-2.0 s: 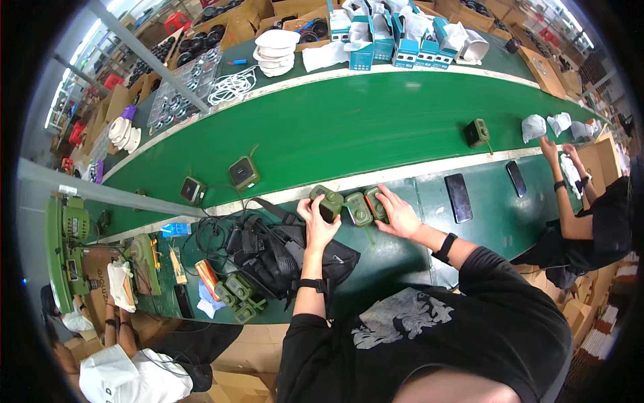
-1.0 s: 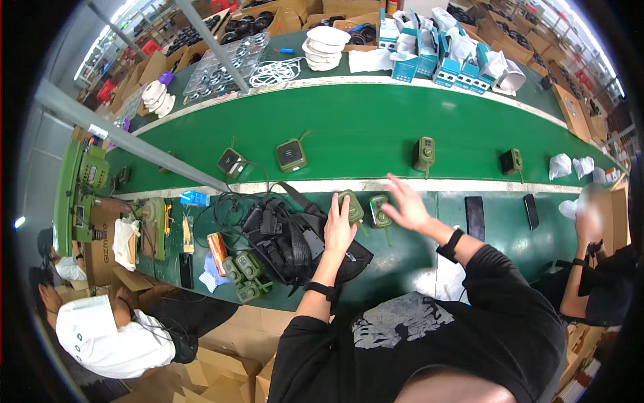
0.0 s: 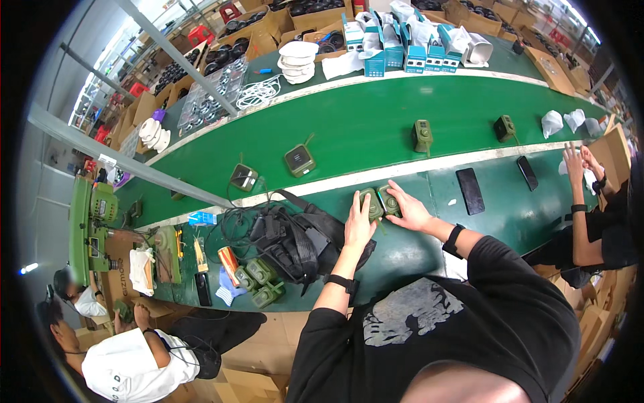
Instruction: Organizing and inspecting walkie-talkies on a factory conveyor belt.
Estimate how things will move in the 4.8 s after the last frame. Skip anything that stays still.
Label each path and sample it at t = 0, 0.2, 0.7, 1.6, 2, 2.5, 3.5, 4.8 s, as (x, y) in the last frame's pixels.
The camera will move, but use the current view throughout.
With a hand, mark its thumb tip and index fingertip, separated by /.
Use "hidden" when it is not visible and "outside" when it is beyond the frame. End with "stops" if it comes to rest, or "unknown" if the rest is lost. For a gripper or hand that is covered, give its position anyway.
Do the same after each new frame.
olive green walkie-talkie speaker: (299, 160) (299, 160) (299, 160) (299, 160) (299, 160) (340, 145) (336, 198) (348, 204)
left hand: (377, 220)/(367, 194) (378, 220)/(367, 193) (378, 221)/(367, 194) (379, 222)/(368, 195) (378, 223)/(366, 194) (345, 164)/(323, 148) (338, 220)/(332, 201) (358, 223)/(345, 196)

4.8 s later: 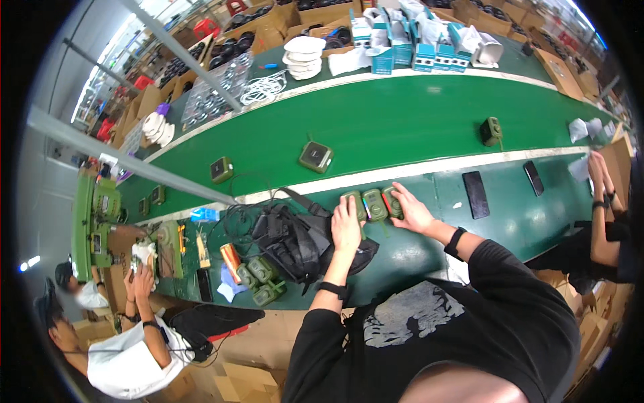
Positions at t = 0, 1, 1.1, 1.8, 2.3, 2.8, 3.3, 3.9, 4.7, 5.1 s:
olive green walkie-talkie speaker: (392, 203) (387, 113) (440, 121) stops
olive green walkie-talkie speaker: (374, 205) (374, 205) (374, 205) (396, 202) (396, 202) (396, 202) hidden hidden (395, 197) (406, 165)
olive green walkie-talkie speaker: (353, 207) (354, 206) (354, 206) (379, 211) (378, 210) (379, 209) hidden hidden hidden (379, 212)
left hand: (362, 223)/(351, 196) (363, 227)/(353, 198) (363, 227)/(353, 198) (385, 229)/(377, 201) stops
right hand: (394, 220)/(394, 192) (398, 161)/(405, 134) (395, 163)/(401, 137) (397, 221)/(397, 190) stops

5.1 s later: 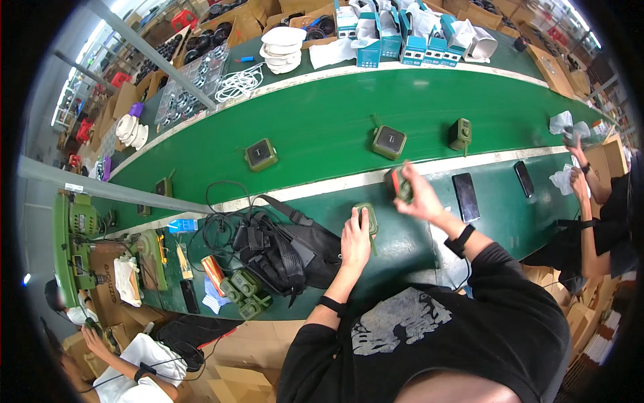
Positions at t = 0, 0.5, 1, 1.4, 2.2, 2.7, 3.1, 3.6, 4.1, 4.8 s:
olive green walkie-talkie speaker: (401, 184) (482, 130) stops
olive green walkie-talkie speaker: (388, 142) (388, 142) (396, 156) (397, 199) (395, 226) (395, 226) (394, 226) (394, 224) (390, 206) (390, 203)
left hand: (370, 236)/(362, 209) (371, 228)/(364, 199) (371, 225)/(364, 197) (369, 223)/(362, 194) (367, 230)/(362, 202) unknown
right hand: (398, 203)/(404, 169) (413, 132)/(420, 109) (392, 174)/(398, 138) (389, 211)/(403, 181) (391, 236)/(387, 215) (392, 235)/(388, 215) (392, 236)/(388, 216) (392, 237)/(388, 216) (388, 219)/(386, 198) (383, 180)/(386, 167)

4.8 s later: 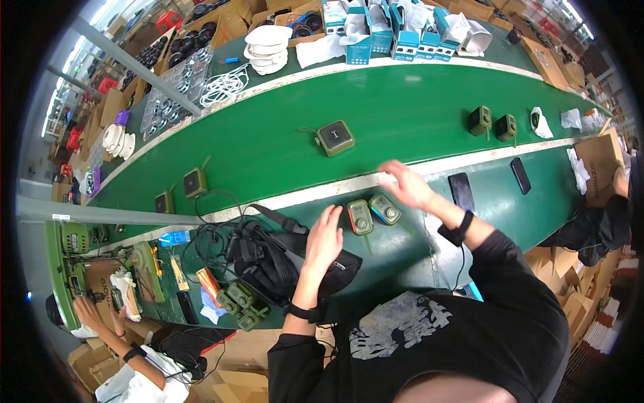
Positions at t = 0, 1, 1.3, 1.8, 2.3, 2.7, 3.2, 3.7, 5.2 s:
olive green walkie-talkie speaker: (335, 138) (355, 212) (375, 253) (391, 270) (391, 255) (393, 255) (400, 248) (399, 249) (397, 243)
olive green walkie-talkie speaker: (195, 182) (195, 182) (195, 182) (195, 182) (195, 182) (195, 182) (234, 155) (302, 173) (385, 277)
left hand: (340, 230)/(337, 207) (367, 228)/(333, 206) (374, 260)/(364, 227) (364, 258)/(353, 226) (276, 176)/(255, 165) (260, 178)/(237, 173) (255, 167)/(226, 157) (322, 204)/(293, 180) (379, 273)/(375, 247)
right hand: (377, 185)/(380, 171) (362, 242)/(370, 191) (384, 266)/(377, 249) (392, 276)/(384, 259) (391, 261)/(387, 246) (394, 264)/(391, 250) (399, 262)/(399, 248) (397, 260)/(397, 246) (393, 252)/(395, 236)

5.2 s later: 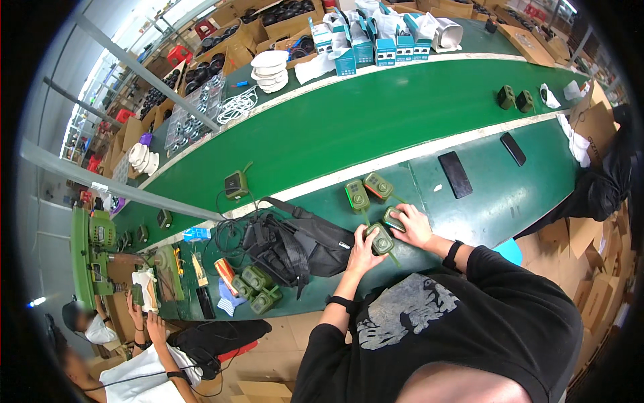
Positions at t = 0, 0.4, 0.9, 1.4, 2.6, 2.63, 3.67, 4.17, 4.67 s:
olive green walkie-talkie speaker: (356, 195) (356, 195) (356, 195) (356, 195) (356, 193) (356, 193) (354, 189) (356, 186) (343, 141)
olive green walkie-talkie speaker: (377, 186) (377, 186) (377, 186) (377, 186) (377, 187) (377, 187) (376, 184) (377, 181) (372, 131)
left hand: (385, 256)/(376, 227) (384, 256)/(376, 228) (385, 256)/(377, 227) (385, 255)/(378, 227) (373, 214)/(358, 191) (373, 214)/(357, 191) (367, 209)/(354, 185) (369, 211)/(355, 187) (360, 170)/(347, 146)

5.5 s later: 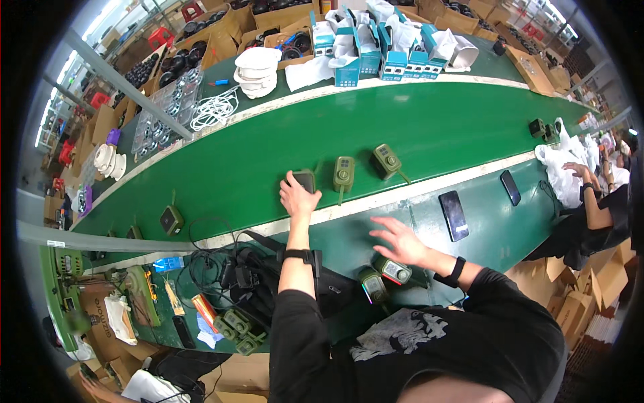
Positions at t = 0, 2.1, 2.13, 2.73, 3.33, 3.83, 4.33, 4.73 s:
olive green walkie-talkie speaker: (302, 182) (346, 257) (346, 257) (346, 251) (346, 246) stops
left hand: (318, 192)/(287, 170) (349, 263)/(337, 239) (349, 263)/(337, 239) (349, 261)/(339, 236) (349, 260)/(339, 235) (344, 264)/(337, 243) (387, 296)/(372, 273) (384, 295)/(371, 273)
right hand: (379, 248)/(375, 231) (390, 276)/(388, 257) stops

